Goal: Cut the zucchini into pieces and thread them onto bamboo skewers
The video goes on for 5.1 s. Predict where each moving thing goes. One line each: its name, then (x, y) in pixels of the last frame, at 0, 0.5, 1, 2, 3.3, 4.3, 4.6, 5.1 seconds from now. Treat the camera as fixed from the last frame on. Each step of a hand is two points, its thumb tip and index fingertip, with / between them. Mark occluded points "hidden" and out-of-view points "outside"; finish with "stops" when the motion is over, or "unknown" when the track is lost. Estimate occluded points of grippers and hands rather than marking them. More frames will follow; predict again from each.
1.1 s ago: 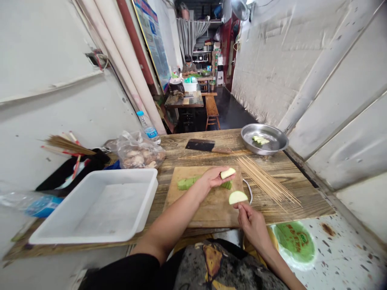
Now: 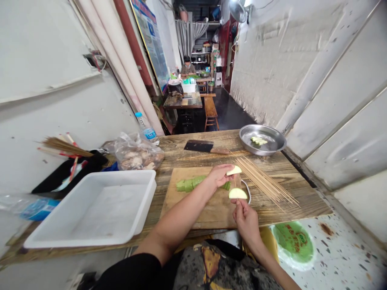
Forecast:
bamboo skewer: (236, 187) (237, 187) (237, 186) (241, 186) (243, 187) (245, 190) (260, 194) (253, 197)
half-moon zucchini slice: (238, 193) (238, 194) (239, 193) (241, 190) (244, 190) (245, 194) (261, 196) (255, 202)
half-moon zucchini slice: (234, 170) (234, 172) (236, 174) (239, 179) (242, 176) (245, 184) (260, 186) (252, 192)
right hand: (236, 201)/(231, 203) (237, 201)/(231, 202) (238, 201)/(232, 200) (240, 198)/(234, 198) (244, 204)/(237, 207) (245, 205)/(240, 209) (259, 207)/(253, 210) (255, 212)/(249, 216)

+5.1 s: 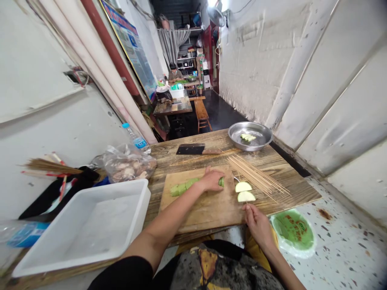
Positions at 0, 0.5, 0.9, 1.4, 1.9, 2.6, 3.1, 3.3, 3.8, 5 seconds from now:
bamboo skewer: (244, 192) (233, 193) (226, 193) (225, 194) (226, 194) (226, 194) (227, 193) (227, 193) (227, 190) (244, 192)
half-moon zucchini slice: (246, 197) (235, 199) (229, 198) (228, 199) (228, 200) (229, 200) (229, 199) (229, 197) (229, 196) (246, 196)
half-moon zucchini slice: (243, 187) (231, 190) (224, 189) (223, 190) (223, 190) (223, 191) (225, 189) (225, 187) (225, 186) (243, 187)
half-moon zucchini slice: (221, 182) (217, 167) (212, 168) (214, 169) (214, 169) (216, 171) (219, 172) (220, 173) (221, 173) (240, 179)
left hand: (223, 189)/(227, 179) (216, 171)/(220, 162) (211, 166)/(217, 165) (211, 164)/(218, 165) (212, 164)/(219, 165) (215, 167)/(220, 166) (219, 169)/(225, 168) (221, 169)/(227, 168) (221, 170)/(227, 169) (204, 169)/(205, 162)
right hand: (246, 206)/(242, 210) (237, 210)/(234, 217) (230, 209)/(228, 216) (229, 210)/(227, 217) (229, 211)/(227, 217) (230, 212)/(227, 218) (230, 207)/(227, 214) (230, 206)/(227, 213) (230, 205)/(226, 211) (247, 206)/(244, 211)

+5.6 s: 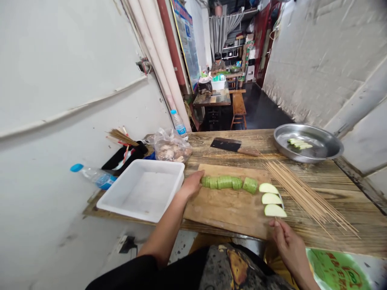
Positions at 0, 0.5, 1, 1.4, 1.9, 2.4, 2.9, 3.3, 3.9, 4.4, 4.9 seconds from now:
bamboo skewer: (273, 205) (268, 204) (284, 207) (285, 212) (272, 205) (272, 206) (272, 205) (271, 204) (255, 208) stops
half-moon zucchini slice: (275, 211) (270, 211) (286, 213) (287, 218) (274, 211) (274, 213) (274, 212) (273, 211) (260, 216) stops
half-moon zucchini slice: (271, 199) (267, 199) (283, 200) (284, 205) (270, 200) (270, 200) (270, 200) (269, 199) (253, 203) stops
half-moon zucchini slice: (268, 188) (263, 188) (280, 189) (281, 193) (267, 189) (267, 190) (267, 189) (265, 187) (248, 191) stops
small zucchini slice: (204, 181) (204, 181) (204, 181) (204, 181) (204, 181) (204, 181) (207, 181) (214, 173) (239, 173) (242, 176) (243, 177)
left hand: (199, 185)/(204, 173) (202, 186)/(206, 177) (200, 179)/(205, 170) (251, 191)/(260, 176) (199, 188)/(202, 173) (205, 189)/(209, 175) (207, 187)/(211, 178) (215, 179)/(216, 168) (234, 170)/(242, 171) (236, 174)/(242, 174) (240, 174)/(244, 171)
right hand: (275, 223)/(270, 225) (271, 224)/(266, 225) (286, 226)/(279, 228) (289, 233)/(281, 234) (275, 225)/(268, 224) (274, 227)/(269, 227) (275, 227)/(270, 226) (274, 227)/(267, 226) (263, 233)/(256, 236) stops

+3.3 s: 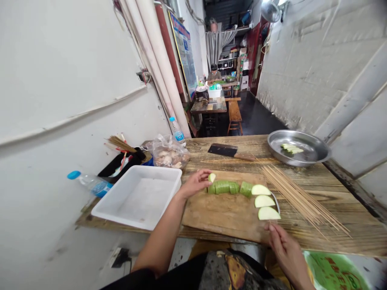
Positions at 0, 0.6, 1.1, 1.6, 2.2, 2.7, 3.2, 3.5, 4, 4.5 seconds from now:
bamboo skewer: (266, 207) (252, 211) (252, 211) (252, 211) (254, 211) (254, 212) (263, 200) stops
half-moon zucchini slice: (268, 213) (256, 219) (255, 219) (256, 219) (256, 218) (257, 219) (264, 206) (268, 207) (269, 210) (269, 211)
half-moon zucchini slice: (264, 201) (249, 206) (249, 206) (250, 206) (251, 204) (252, 206) (264, 194) stops
half-moon zucchini slice: (261, 190) (244, 194) (244, 194) (245, 194) (247, 192) (248, 194) (260, 181) stops
small zucchini slice: (212, 177) (235, 177) (238, 179) (239, 180) (243, 181) (247, 184) (257, 171) (259, 172) stops
left hand: (212, 183)/(213, 173) (230, 175)/(238, 175) (232, 178)/(238, 178) (236, 178)/(240, 175) (241, 179)/(244, 178) (247, 180)/(249, 182) (266, 187)/(266, 190) (270, 199)/(269, 202) (272, 205)/(268, 207) (272, 203)/(269, 207)
right hand: (270, 229)/(264, 229) (259, 235)/(253, 239) (259, 234)/(253, 237) (259, 234)/(254, 239) (260, 234)/(253, 237) (258, 235)/(252, 238) (264, 220)/(256, 220) (263, 220)/(255, 221) (264, 221)/(256, 224) (264, 220)/(257, 226)

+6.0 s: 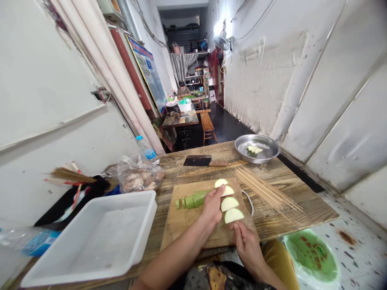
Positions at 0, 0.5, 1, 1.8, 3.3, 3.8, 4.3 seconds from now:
bamboo skewer: (231, 209) (233, 209) (230, 212) (234, 203) (260, 149) stops
half-moon zucchini slice: (233, 215) (235, 215) (232, 218) (237, 209) (258, 148) stops
half-moon zucchini slice: (229, 204) (231, 204) (228, 207) (233, 198) (256, 147) stops
half-moon zucchini slice: (227, 191) (227, 193) (224, 196) (229, 188) (253, 145) stops
small zucchini slice: (221, 183) (223, 183) (221, 187) (225, 181) (250, 143) stops
left hand: (226, 184)/(226, 188) (220, 180)/(225, 185) (223, 180)/(224, 184) (230, 198)/(232, 197) unknown
right hand: (235, 225)/(231, 233) (237, 227)/(233, 234) (234, 229)/(230, 236) (238, 217)/(234, 225) (261, 151)/(265, 152) (264, 182)/(267, 184) (271, 190)/(270, 194)

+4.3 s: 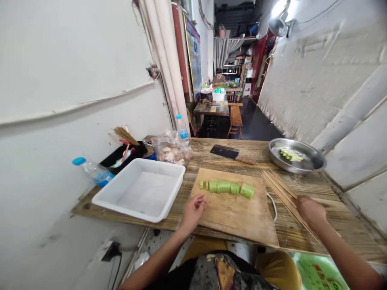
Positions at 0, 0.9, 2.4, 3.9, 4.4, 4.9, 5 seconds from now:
bamboo skewer: hidden (275, 225) (254, 209) (262, 206) (263, 207) stops
half-moon zucchini slice: hidden (250, 194) (242, 176) (258, 186) (262, 188) (266, 189) (267, 191)
left hand: (205, 203)/(205, 196) (251, 202)/(258, 191) (243, 173)/(246, 172) (260, 181)/(262, 181) (265, 183)/(268, 183) (270, 186)/(273, 185) (269, 186)/(274, 186)
right hand: (301, 205)/(299, 209) (281, 232)/(282, 235) (262, 229)/(256, 217) (265, 218)/(258, 210) (266, 217)/(259, 208) (269, 215)/(260, 203) (268, 215)/(260, 203)

